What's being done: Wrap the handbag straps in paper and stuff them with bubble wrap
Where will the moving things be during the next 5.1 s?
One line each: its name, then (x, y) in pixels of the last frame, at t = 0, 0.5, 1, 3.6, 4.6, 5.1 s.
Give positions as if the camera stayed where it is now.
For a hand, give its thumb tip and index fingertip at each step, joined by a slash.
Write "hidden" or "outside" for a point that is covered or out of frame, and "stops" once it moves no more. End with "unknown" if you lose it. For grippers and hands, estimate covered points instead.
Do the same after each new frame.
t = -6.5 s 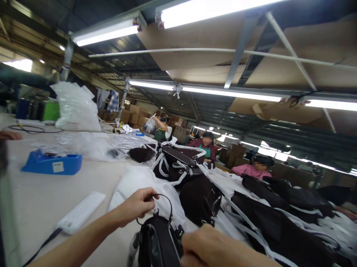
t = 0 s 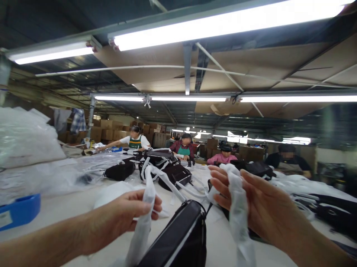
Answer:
black handbag with white-wrapped straps: (180, 239) (180, 235) (188, 232) (180, 216) (203, 217) (205, 214)
left hand: (155, 208)/(160, 205) (169, 181)/(167, 182) (181, 188)/(197, 198) unknown
right hand: (230, 176)/(216, 169) (199, 144)/(184, 147) (196, 151)/(191, 146) (154, 197)/(156, 197) unknown

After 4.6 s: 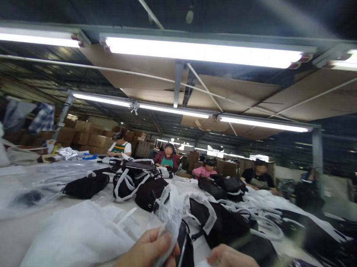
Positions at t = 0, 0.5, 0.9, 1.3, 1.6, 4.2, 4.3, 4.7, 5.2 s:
black handbag with white-wrapped straps: (183, 248) (186, 245) (184, 243) (180, 243) (180, 244) outside outside (146, 266) outside
small white paper strip: hidden (205, 198) (186, 191) (196, 192) (194, 192) outside outside outside hidden
left hand: (171, 230)/(175, 254) (191, 191)/(202, 229) (204, 197)/(201, 202) (197, 188)/(199, 202) (188, 193)/(197, 182) unknown

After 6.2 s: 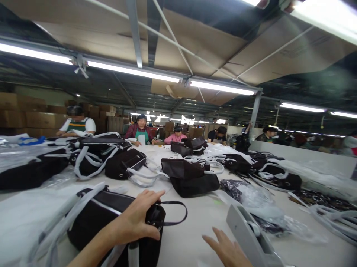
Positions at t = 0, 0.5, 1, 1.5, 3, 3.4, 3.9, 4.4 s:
black handbag with white-wrapped straps: (114, 226) (118, 228) (126, 223) (129, 226) (127, 222) (141, 216) (117, 223) (109, 221)
small white paper strip: outside outside outside outside outside outside (223, 257) (199, 228)
left hand: (155, 241)/(165, 195) (161, 243)/(166, 195) (165, 238)/(170, 205) (171, 214)/(174, 220) (175, 212)/(179, 219) (171, 214)/(176, 214) (170, 211)/(176, 220) (166, 217)/(176, 221)
right hand: (219, 266)/(202, 235) (176, 207)/(173, 200) (190, 189)/(187, 180) (187, 201)/(182, 194) (223, 238)/(215, 236) outside outside/(221, 252) (205, 231)/(205, 238)

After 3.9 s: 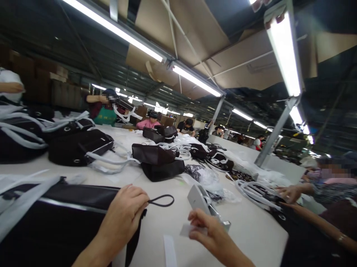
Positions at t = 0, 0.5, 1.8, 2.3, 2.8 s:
black handbag with white-wrapped straps: (70, 226) (55, 226) (56, 223) (42, 230) (44, 236)
small white paper strip: (192, 231) (181, 213) hidden hidden (171, 244)
left hand: (145, 200)/(151, 207) (141, 206)/(151, 208) (137, 214)/(149, 212) (138, 219)/(149, 220) (160, 226)/(169, 236)
right hand: (193, 235)/(188, 225) (180, 213)/(179, 218) unknown

